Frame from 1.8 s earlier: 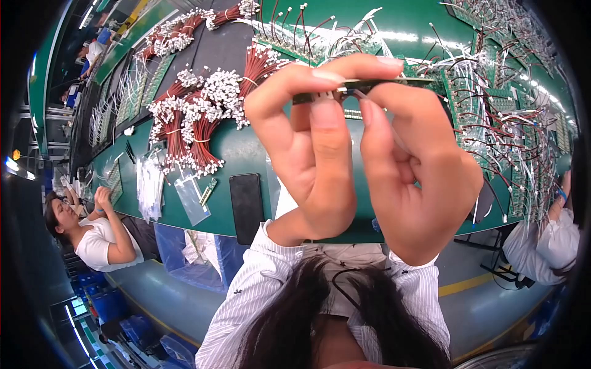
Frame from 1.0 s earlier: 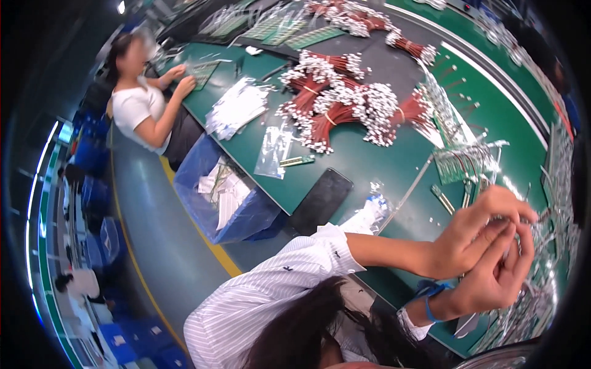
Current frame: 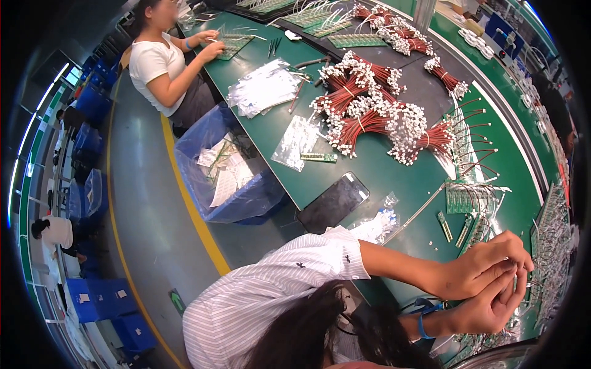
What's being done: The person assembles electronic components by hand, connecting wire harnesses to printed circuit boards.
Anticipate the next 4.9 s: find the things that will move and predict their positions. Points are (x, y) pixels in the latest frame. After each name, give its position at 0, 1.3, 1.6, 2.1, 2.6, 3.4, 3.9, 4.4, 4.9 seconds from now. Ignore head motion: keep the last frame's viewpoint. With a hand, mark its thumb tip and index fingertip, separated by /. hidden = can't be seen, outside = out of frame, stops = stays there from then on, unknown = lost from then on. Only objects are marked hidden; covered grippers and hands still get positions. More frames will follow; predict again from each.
narrow green circuit board with sockets: hidden hidden (511, 238) (517, 255) (519, 251) (518, 260) (518, 262) (515, 260) (514, 256)
left hand: (508, 266)/(522, 267) (510, 267)/(527, 260) (505, 243)/(523, 229) (507, 255)/(519, 235) (509, 248)/(521, 227) (504, 253)/(520, 225) (502, 258)/(520, 224) (501, 224)/(517, 213) (500, 217)/(514, 215)
right hand: (512, 270)/(521, 266) (514, 270)/(520, 266) (502, 252)/(513, 250) (500, 257)/(515, 258) (502, 252)/(514, 259) (500, 252)/(512, 259) (499, 255)/(510, 259) (501, 261)/(511, 261) (505, 254)/(513, 256)

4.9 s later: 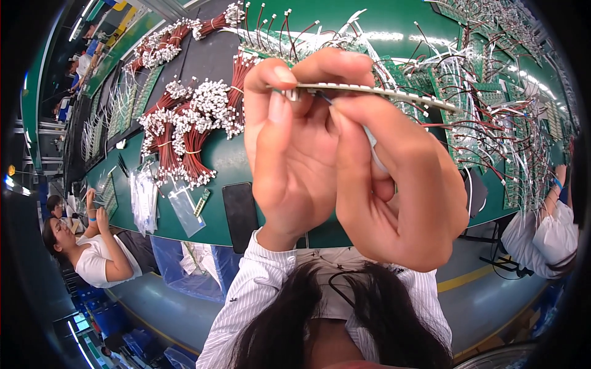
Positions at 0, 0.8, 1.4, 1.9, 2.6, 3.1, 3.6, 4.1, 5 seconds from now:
narrow green circuit board with sockets: (374, 90) (376, 80) (333, 46) (316, 61) (313, 79) (315, 94) (290, 84) (283, 87) (312, 72)
white ribbon cable with blue tip: (372, 143) (378, 145) (364, 97) (354, 72) (323, 72) (335, 84) (313, 82) (307, 88) (341, 75)
green circuit board strip with attached leads: hidden hidden hidden hidden hidden hidden (360, 149) (368, 184) (386, 180)
left hand: (257, 107)/(263, 75) (281, 66)/(294, 33) (303, 61)/(298, 37) (310, 59)/(297, 43) (302, 71)/(283, 45) (298, 91)/(268, 60) (282, 76)/(250, 42) (269, 81)/(241, 50) (299, 75)/(272, 30)
right hand: (358, 105)/(364, 97) (357, 99)/(366, 88) (335, 64)/(326, 48) (335, 67)/(326, 52) (365, 89)/(343, 70) (344, 92)/(351, 81) (326, 99)/(326, 103) (336, 108)/(337, 102) (369, 80)/(376, 63)

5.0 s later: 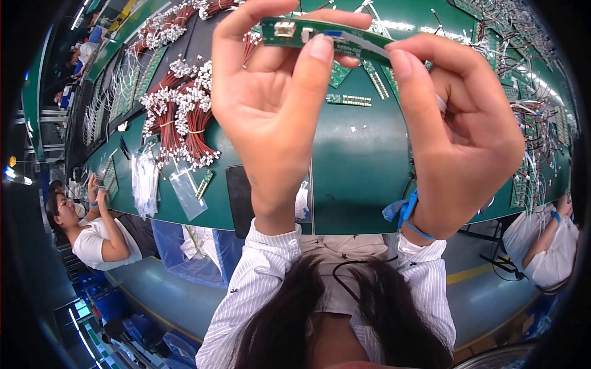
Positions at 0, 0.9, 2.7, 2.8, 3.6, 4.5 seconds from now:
narrow green circuit board with sockets: (334, 39) (290, 52) (278, 56) (278, 56) (280, 62) (276, 61)
white ribbon cable with blue tip: (366, 44) (362, 38) (343, 36) (343, 37) (341, 54) (346, 41)
green circuit board strip with attached leads: (411, 161) (374, 133) (378, 122) (379, 121) (382, 130) (393, 132)
left hand: (321, 40)/outside (276, 30)/outside (289, 33)/outside (285, 35)/outside (291, 39)/(258, 0) (242, 53)/(253, 3)
right hand: (396, 52)/(404, 36) (383, 55)/(383, 41) (360, 65)/(361, 68) (362, 64)/(363, 68) (354, 77)/(360, 83) (378, 65)/(376, 76)

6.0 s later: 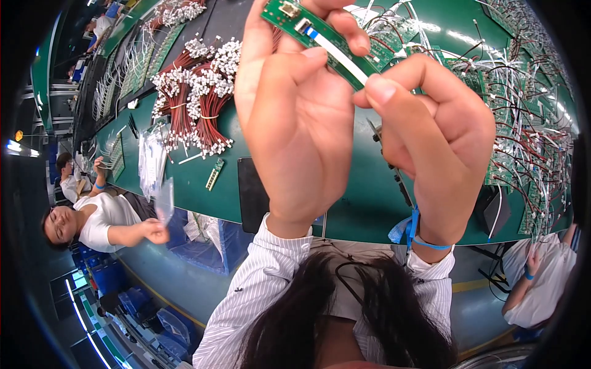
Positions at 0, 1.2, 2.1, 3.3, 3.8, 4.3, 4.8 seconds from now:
narrow green circuit board with sockets: (328, 44) (324, 45) (328, 45) hidden (316, 31) (308, 32) (270, 37)
white ribbon cable with blue tip: (344, 60) (343, 60) (346, 64) (335, 55) (344, 64) (336, 54) (308, 56)
green circuit board strip with attached leads: (392, 166) (391, 166) (389, 167) (378, 174) (379, 179) (375, 174) (346, 168)
right hand: (383, 83)/(376, 105) (383, 82)/(376, 105) (375, 85)/(369, 102) (364, 83)/(361, 96) (368, 89)/(372, 100) (368, 87)/(372, 98) (341, 87)/(346, 95)

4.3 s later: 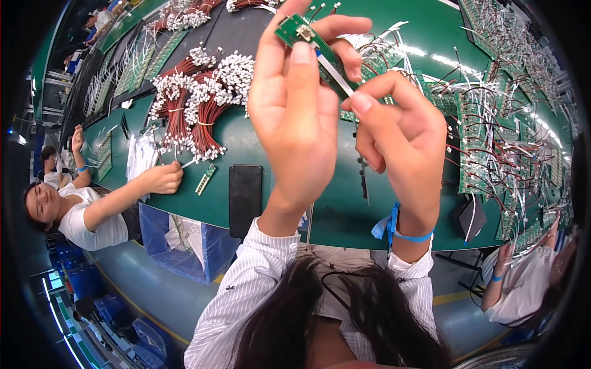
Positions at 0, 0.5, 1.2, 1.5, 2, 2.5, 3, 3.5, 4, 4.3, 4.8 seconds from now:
narrow green circuit board with sockets: (321, 57) (293, 57) (263, 47) (226, 49) (304, 46) (310, 56) (314, 41) (357, 51) (314, 56) (344, 47) (334, 46)
white ribbon cable with blue tip: (336, 76) (313, 75) (277, 73) (258, 82) (334, 108) (354, 91) (357, 95) (372, 118) (344, 95) (368, 97) hidden
green circuit board strip with attached leads: (362, 171) (337, 168) (300, 133) (285, 119) (333, 190) (369, 144) (373, 147) (382, 149) (359, 147) (375, 137) (368, 144)
red and black wire with white plug: hidden hidden (321, 105) (349, 129) (427, 100) (367, 75) (367, 73) (398, 90) (432, 93) (381, 76) (360, 60)
left hand: (303, 54)/(303, 2) (281, 42)/outside (250, 29)/outside (215, 36)/(218, 7) (298, 32)/(314, 4) (304, 37)/(316, 3) (316, 43)/(324, 7) (356, 63)/(369, 27) (299, 40)/(305, 4) (342, 55)/(354, 22) (327, 60)/(329, 21)
right hand: (359, 102)/(361, 112) (337, 102)/(340, 109) (332, 117)/(328, 88) (350, 131)/(337, 130) (415, 127)/(381, 137) (381, 96)/(374, 87) (386, 94)/(382, 89) (415, 88)/(387, 90) (441, 109)/(411, 116) (390, 91)/(391, 78) (383, 93)/(384, 74)

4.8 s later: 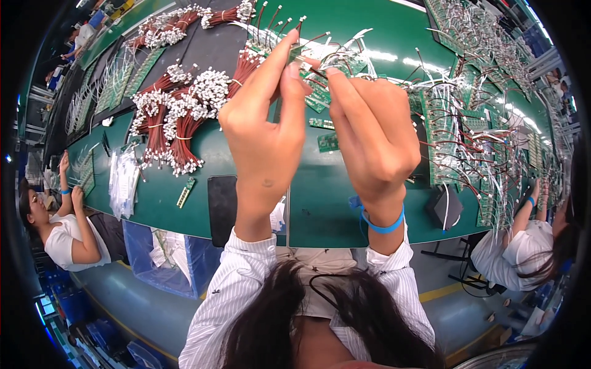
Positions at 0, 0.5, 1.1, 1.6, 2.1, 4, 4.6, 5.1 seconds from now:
narrow green circuit board with sockets: (295, 57) (297, 65) hidden hidden (395, 113) hidden hidden hidden
green circuit board strip with attached leads: (331, 142) (330, 150) hidden hidden (374, 146) hidden hidden hidden
red and black wire with white plug: (319, 68) (319, 79) (329, 81) (340, 88) (418, 145) hidden hidden hidden
left hand: (289, 71)/(290, 36) (294, 79)/(295, 48) (311, 84)/(320, 49) (320, 92)/(337, 56) (313, 70)/(335, 34) (507, 320)/(525, 282) outside (101, 355)/(103, 351)
right hand: (342, 95)/(339, 78) (337, 109)/(340, 82) (338, 94)/(341, 80) (344, 112)/(355, 91) (433, 114)/(429, 101) (525, 174)/(525, 170) (442, 169)/(440, 149) (309, 177)/(310, 170)

